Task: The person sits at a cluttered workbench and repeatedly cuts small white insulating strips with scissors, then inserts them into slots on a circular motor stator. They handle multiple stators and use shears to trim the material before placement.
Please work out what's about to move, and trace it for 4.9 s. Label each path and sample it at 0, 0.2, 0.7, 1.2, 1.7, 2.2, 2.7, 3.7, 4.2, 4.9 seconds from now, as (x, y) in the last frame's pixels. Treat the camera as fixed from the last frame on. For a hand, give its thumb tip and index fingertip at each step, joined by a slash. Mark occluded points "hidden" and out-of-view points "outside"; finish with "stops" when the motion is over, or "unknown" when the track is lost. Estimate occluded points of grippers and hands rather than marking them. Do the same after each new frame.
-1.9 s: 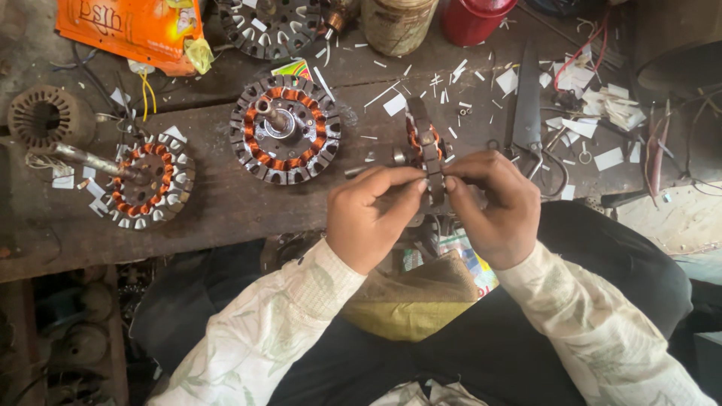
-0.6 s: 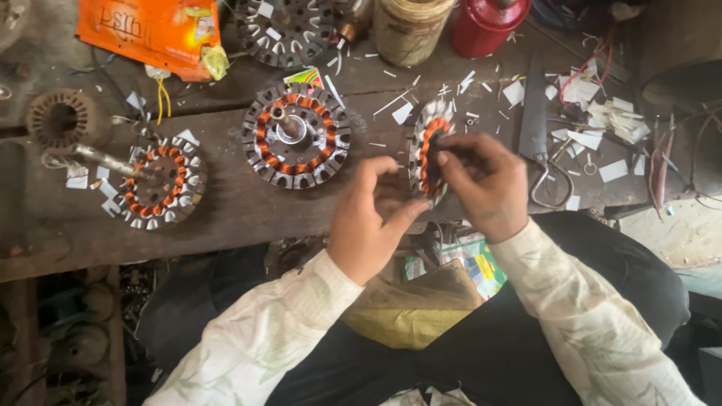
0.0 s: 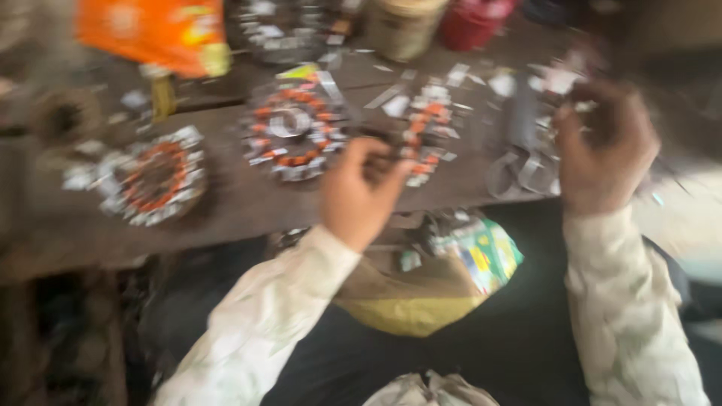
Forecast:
large metal scissors: (521, 147) (521, 147) (521, 147) (521, 147) (521, 147) (521, 147) (536, 130) (464, 209) (464, 210) (551, 159)
small white insulating paper piece: hidden hidden hidden hidden hidden (465, 164) (453, 171) (438, 150) (433, 153) (424, 150)
left hand: (409, 165)/(387, 152) (409, 168)/(388, 145) (393, 147)/(369, 121) (388, 143)/(366, 117) (392, 138)/(370, 110) (454, 171)/(459, 150) (451, 176)/(453, 164) (426, 161)/(428, 144) (423, 163)/(425, 149) (415, 160)/(414, 147)
right hand: (564, 114)/(575, 95) (672, 124)/(681, 110) (587, 196)/(592, 174) (613, 123)/(609, 100) (617, 109)/(617, 95) (484, 178)/(482, 164) (523, 174)/(559, 131) (442, 280)/(440, 222) (449, 278)/(448, 222) (504, 216)/(527, 183)

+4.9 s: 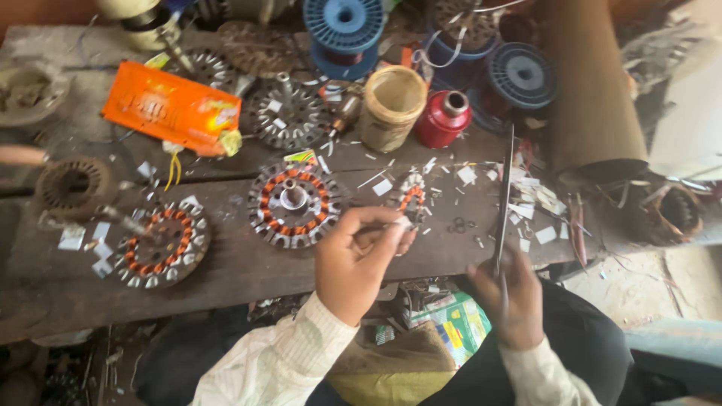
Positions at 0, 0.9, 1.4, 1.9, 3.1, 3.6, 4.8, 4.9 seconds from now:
copper-wound stator with shaft and white slot insulation: (412, 200) (412, 200) (412, 200) (412, 200) (429, 192) stops
large metal scissors: (502, 226) (509, 190) stops
left hand: (395, 230)/(393, 220) (353, 247)/(350, 242) unknown
right hand: (469, 275)/(485, 245) (456, 268)/(456, 253) unknown

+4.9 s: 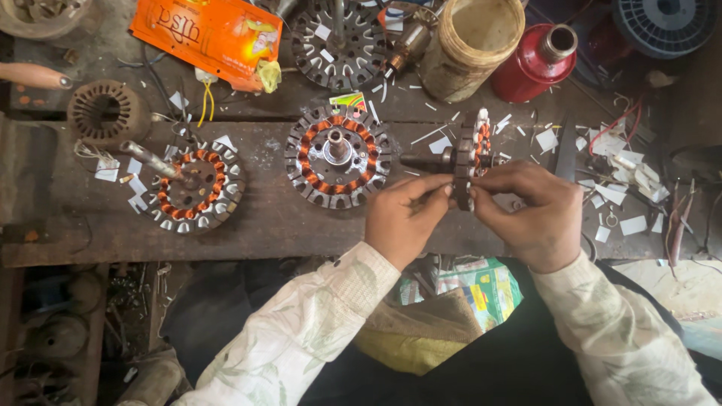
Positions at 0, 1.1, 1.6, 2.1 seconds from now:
copper-wound stator with shaft and white slot insulation: (472, 159) (464, 143) (460, 142) (477, 157)
left hand: (445, 192)/(448, 179) (429, 182)/(429, 169) (428, 180)/(429, 166) (479, 186)/(480, 159)
right hand: (475, 193)/(480, 183) (459, 202)/(476, 177) (465, 200)/(477, 171) (519, 188)/(532, 162)

